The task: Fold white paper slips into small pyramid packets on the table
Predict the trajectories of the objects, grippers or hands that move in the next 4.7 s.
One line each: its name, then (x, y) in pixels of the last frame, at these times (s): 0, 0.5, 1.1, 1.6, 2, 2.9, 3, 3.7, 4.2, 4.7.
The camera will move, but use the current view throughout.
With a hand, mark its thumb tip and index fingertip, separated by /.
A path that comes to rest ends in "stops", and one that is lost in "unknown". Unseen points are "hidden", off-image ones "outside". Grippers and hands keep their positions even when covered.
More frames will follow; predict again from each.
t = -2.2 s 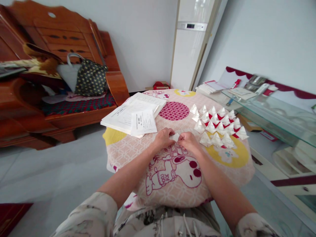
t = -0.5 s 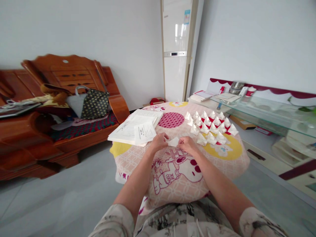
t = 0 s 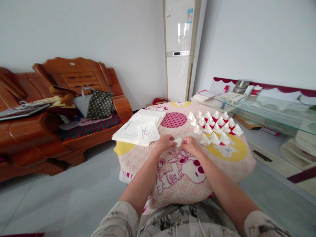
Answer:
white folded paper slip: (178, 142) (179, 136) (178, 134) (174, 132) (181, 142) (181, 137) (182, 137) (183, 139) (181, 139) (181, 138)
left hand: (175, 143)/(174, 140) (175, 137)/(173, 140) (181, 137)/(178, 140) (174, 133)/(172, 137) (182, 145)/(178, 146) (178, 135)/(178, 135) (178, 134)/(178, 135) (182, 138)/(180, 139) (181, 138)/(178, 136) (180, 136)/(176, 134)
right hand: (182, 147)/(182, 147) (189, 133)/(189, 140) (182, 139)/(184, 143) (185, 141)/(187, 145) (184, 137)/(186, 142) (186, 136)/(188, 140) (186, 136)/(188, 140) (183, 138)/(183, 141) (185, 136)/(186, 141) (184, 137)/(186, 141)

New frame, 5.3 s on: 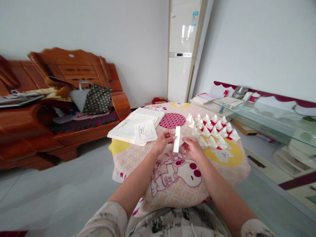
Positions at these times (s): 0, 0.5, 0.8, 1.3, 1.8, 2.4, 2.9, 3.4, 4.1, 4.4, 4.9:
white folded paper slip: (177, 140) (178, 141) (177, 141) (176, 137) (176, 135) (178, 142) (179, 143) (180, 143) (179, 145) stops
left hand: (177, 138)/(174, 136) (177, 137)/(175, 137) (177, 137)/(174, 135) (174, 138)/(172, 135) (176, 134)/(174, 136) (178, 139)/(178, 142) (182, 144)/(181, 140) (181, 141)/(179, 141) stops
right hand: (182, 139)/(182, 143) (181, 139)/(181, 144) (181, 139)/(182, 144) (181, 138)/(179, 140) (179, 140)/(177, 142) (181, 139)/(179, 135) (183, 139)/(182, 141) stops

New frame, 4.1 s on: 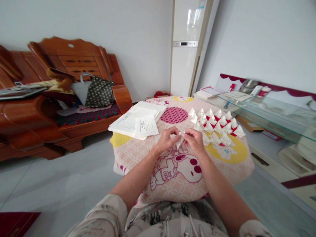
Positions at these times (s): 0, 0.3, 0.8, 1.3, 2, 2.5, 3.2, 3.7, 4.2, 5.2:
white folded paper slip: (180, 140) (180, 141) (179, 142) (179, 141) (180, 140) (179, 141) (182, 134) (179, 129) (178, 133) (180, 139)
left hand: (181, 135)/(178, 137) (182, 136)/(179, 138) (182, 135)/(179, 137) (181, 135)/(179, 135) (182, 133)/(178, 137) (182, 133)/(177, 138) (176, 130)/(175, 136) (173, 130)/(172, 130) (176, 131)/(173, 135) (182, 139)/(179, 135)
right hand: (182, 134)/(184, 138) (183, 135)/(184, 138) (182, 136)/(184, 138) (182, 137)/(184, 140) (185, 131)/(186, 140) (182, 134)/(183, 140) (191, 129)/(192, 134) (188, 134)/(189, 133) (187, 133)/(184, 129) (184, 135)/(183, 138)

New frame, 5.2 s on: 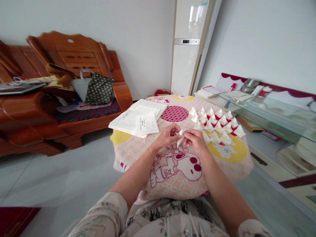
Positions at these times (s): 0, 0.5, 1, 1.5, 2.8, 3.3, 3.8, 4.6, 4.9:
left hand: (183, 138)/(180, 133) (179, 136)/(180, 134) (183, 135)/(181, 135) (182, 136)/(180, 136) (183, 134)/(182, 134) (183, 131)/(179, 136) stops
right hand: (184, 134)/(183, 137) (183, 134)/(183, 137) (182, 134)/(184, 137) (183, 135)/(185, 138) (185, 132)/(189, 139) (184, 133)/(186, 139) (182, 135)/(184, 140) (181, 135)/(180, 137) (181, 135)/(181, 139)

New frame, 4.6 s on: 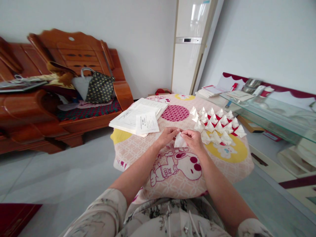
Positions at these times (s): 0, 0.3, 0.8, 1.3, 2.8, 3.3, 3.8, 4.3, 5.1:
white folded paper slip: (180, 141) (180, 141) (180, 136) (179, 135) (180, 131) (181, 129) stops
left hand: (182, 130)/(183, 135) (181, 131)/(179, 135) (181, 132)/(178, 133) (180, 133)/(178, 132) (179, 127)/(179, 137) (182, 134)/(180, 137) stops
right hand: (181, 135)/(181, 137) (182, 135)/(182, 138) (184, 134)/(184, 137) (183, 137)/(181, 135) (181, 134)/(181, 134) (182, 133)/(182, 135) (181, 134)/(181, 135) (182, 133)/(183, 134) (186, 133)/(187, 127)

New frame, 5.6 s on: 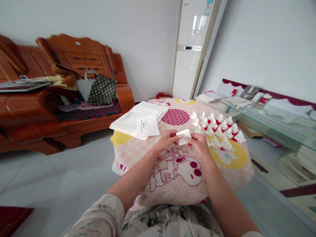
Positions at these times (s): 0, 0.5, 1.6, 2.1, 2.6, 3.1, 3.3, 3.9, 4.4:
white folded paper slip: (184, 137) (182, 139) (180, 141) (179, 141) (180, 142) (180, 143) (180, 143) (181, 144) (177, 142)

